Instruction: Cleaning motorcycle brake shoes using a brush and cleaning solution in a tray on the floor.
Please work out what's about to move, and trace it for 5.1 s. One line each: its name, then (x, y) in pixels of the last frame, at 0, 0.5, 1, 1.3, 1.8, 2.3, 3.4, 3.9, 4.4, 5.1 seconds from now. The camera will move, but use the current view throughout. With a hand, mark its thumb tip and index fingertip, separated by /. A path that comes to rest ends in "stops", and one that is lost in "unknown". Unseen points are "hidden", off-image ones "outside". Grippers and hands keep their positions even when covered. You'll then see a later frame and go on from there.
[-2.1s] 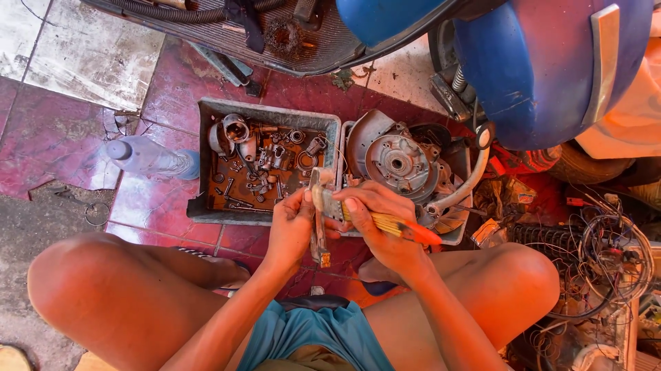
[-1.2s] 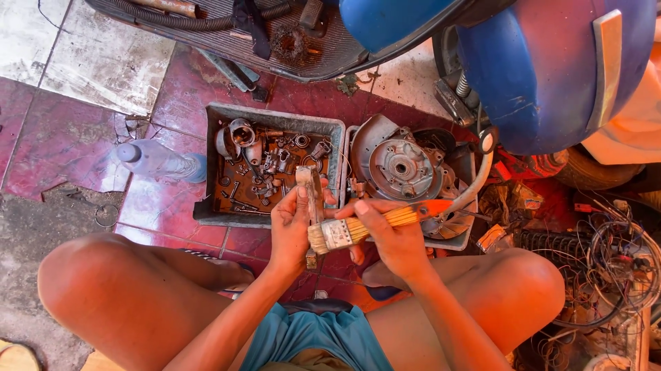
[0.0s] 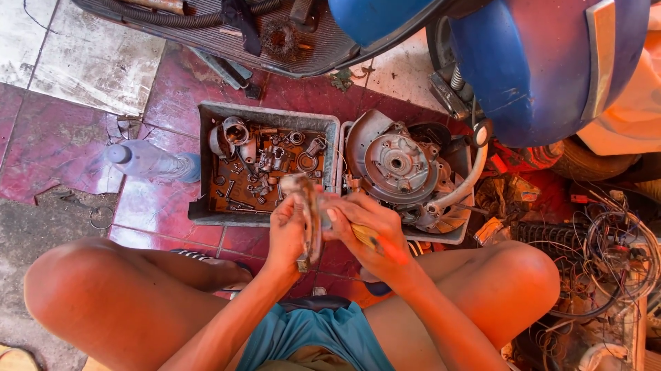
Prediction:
curved metal brake shoe: (311, 220) (321, 222) (325, 226) (320, 222) (320, 225) (319, 224) (318, 223) (320, 227) (310, 219) (309, 210)
paintbrush with yellow handle and orange tip: (353, 229) (362, 228) (372, 227) (365, 224) (370, 221) (371, 221) (371, 228) (376, 233) (356, 227) (355, 221)
left hand: (295, 193)/(318, 194) (312, 204)/(331, 212) (320, 207)/(336, 222) (315, 206)/(330, 217) (315, 210)/(332, 215) (312, 207)/(330, 218) (313, 209)/(330, 219) (311, 204)/(326, 214) (297, 193)/(321, 192) (304, 191)/(317, 186)
right hand: (329, 215)/(317, 209) (338, 211)/(328, 206) (347, 203)/(336, 197) (342, 205)/(330, 200) (343, 207)/(334, 210) (344, 197)/(335, 193) (342, 208)/(329, 205) (345, 207)/(336, 204) (329, 211)/(319, 218) (328, 204)/(319, 206)

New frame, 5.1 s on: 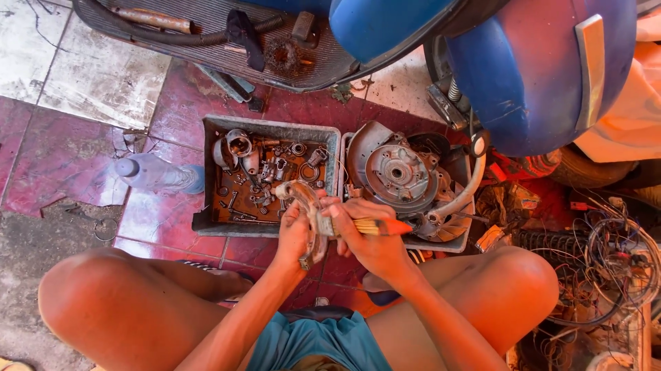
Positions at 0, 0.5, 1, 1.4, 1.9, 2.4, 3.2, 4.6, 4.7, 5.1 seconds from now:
curved metal brake shoe: (313, 216) (310, 214) (310, 208) (306, 208) (306, 207) (308, 205) (310, 208) (333, 233) stops
paintbrush with yellow handle and orange tip: (358, 227) (362, 223) (358, 233) (358, 230) (356, 232) (353, 242) (353, 237) (366, 225) (365, 230) (367, 233)
left hand: (309, 197)/(322, 193) (297, 193)/(315, 188) (302, 191)/(319, 186) (296, 192)/(310, 185) (299, 193)/(310, 185) (307, 203)/(312, 186) (308, 203)/(315, 187) (326, 212)/(343, 219) stops
right hand: (333, 210)/(324, 212) (337, 211)/(329, 214) (332, 220)/(325, 230) (338, 213)/(326, 227) (333, 215)/(323, 240) (325, 225)/(317, 237) (328, 221)/(322, 240) (342, 209)/(332, 201) (345, 213)/(332, 213) (346, 219)/(334, 217)

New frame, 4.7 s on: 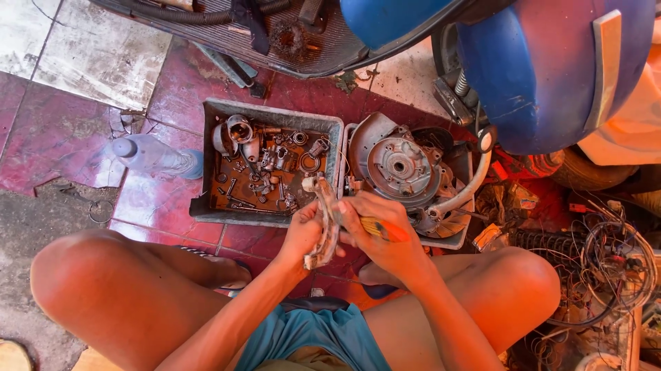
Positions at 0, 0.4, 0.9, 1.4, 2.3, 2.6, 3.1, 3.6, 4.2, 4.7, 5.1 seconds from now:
curved metal brake shoe: (329, 223) (330, 222) (331, 226) (323, 219) (309, 205) (312, 210) (316, 215) (331, 229) (333, 225) stops
paintbrush with yellow handle and orange tip: (367, 225) (368, 228) (381, 226) (366, 230) (361, 225) (360, 226) (361, 228) (369, 223) (380, 229) (375, 228) (386, 225)
left hand: (321, 201)/(337, 212) (322, 205)/(339, 214) (322, 204)/(342, 214) (320, 193)/(332, 212) (297, 185)/(320, 191) (302, 190)/(325, 195) (305, 192)/(325, 201) (322, 208)/(339, 218) (332, 215)/(345, 217) (334, 226)/(349, 224) (335, 211)/(344, 218)
right hand: (346, 207)/(334, 207) (348, 213)/(335, 211) (352, 200)/(341, 192) (337, 213)/(330, 220) (339, 212)/(327, 224) (334, 215)/(326, 231) (335, 217)/(329, 238) (346, 202)/(335, 200) (351, 216)/(338, 217) (348, 215)/(334, 216) (351, 204)/(341, 202)

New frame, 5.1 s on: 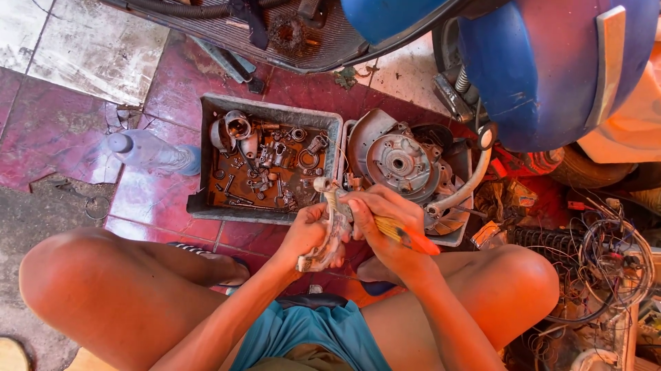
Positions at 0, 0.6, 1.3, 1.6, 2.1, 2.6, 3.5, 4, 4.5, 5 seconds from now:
curved metal brake shoe: (336, 227) (328, 225) (320, 243) (329, 245) (332, 244) (332, 219) (343, 215) (349, 204) stops
paintbrush with yellow handle and orange tip: (385, 225) (380, 228) (399, 279) (401, 278) (399, 274) (368, 261) (398, 214) (402, 216) stops
left hand: (333, 210)/(343, 218) (328, 218)/(339, 220) (319, 216)/(329, 207) (321, 218)/(326, 208) (319, 212)/(327, 206) (317, 199)/(329, 197) (272, 182)/(319, 172) (302, 190)/(312, 159) (317, 200)/(319, 167) (312, 205)/(318, 168)
right hand: (350, 203)/(340, 202) (349, 202)/(335, 203) (372, 263)/(350, 248) (375, 270)/(351, 247) (372, 262)/(352, 243) (336, 256)/(319, 217) (371, 184)/(363, 175) (378, 182)/(372, 173) (376, 186)/(369, 177) (375, 187)/(368, 178)

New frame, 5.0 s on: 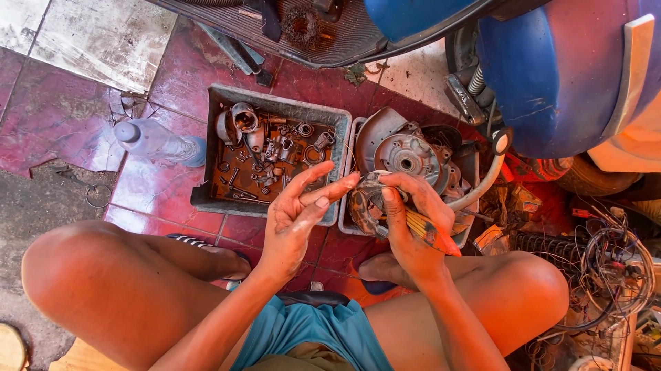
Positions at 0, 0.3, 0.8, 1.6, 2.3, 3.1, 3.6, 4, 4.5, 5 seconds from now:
curved metal brake shoe: (357, 203) (357, 203) (357, 203) (360, 203) (354, 206) (344, 207) (340, 203) (336, 196) stops
paintbrush with yellow handle and orange tip: (414, 221) (414, 221) (414, 219) (418, 223) (420, 224) (407, 212) (403, 219) (399, 217) (405, 206) (405, 207)
left hand: (324, 201)/(331, 162) (317, 192)/(333, 163) (305, 196)/(326, 153) (325, 200)/(322, 154) (331, 201)/(330, 163) (336, 207)/(341, 183) (334, 202)/(340, 184) (335, 200)/(339, 181) (336, 202)/(336, 178) (332, 195)/(336, 175)
right hand: (391, 186)/(384, 176) (390, 186)/(383, 176) (389, 186)/(384, 174) (393, 186)/(390, 176) (393, 191)/(390, 181) (379, 184)/(374, 164) (377, 188)/(374, 181) (362, 191)/(360, 192) (395, 173)/(381, 165) (381, 183)/(371, 171)

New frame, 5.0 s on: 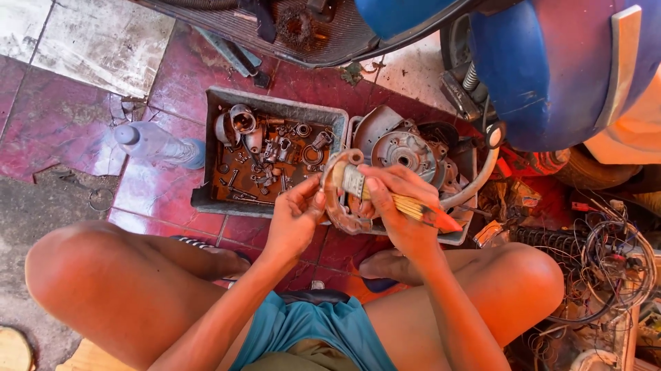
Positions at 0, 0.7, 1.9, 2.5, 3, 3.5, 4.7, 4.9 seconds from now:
curved metal brake shoe: (329, 192) (317, 190) (329, 199) (318, 189) (309, 180) (316, 170) (338, 168) (331, 169)
paintbrush with yellow handle and orange tip: (396, 202) (376, 227) (384, 224) (380, 225) (376, 224) (339, 231) (361, 200) (351, 205)
left hand: (326, 195)/(329, 175) (317, 194)/(325, 172) (322, 192)/(332, 176) (311, 189)/(319, 171) (306, 185)/(309, 164) (325, 186)/(312, 171) (287, 170)/(324, 167) (296, 177)/(320, 171)
right hand: (371, 179)/(361, 169) (347, 215)/(334, 213) (358, 207)/(343, 198) (354, 206)/(345, 216) (353, 203)/(346, 211) (328, 221)/(326, 180) (350, 191)/(348, 163) (341, 195)/(340, 165)

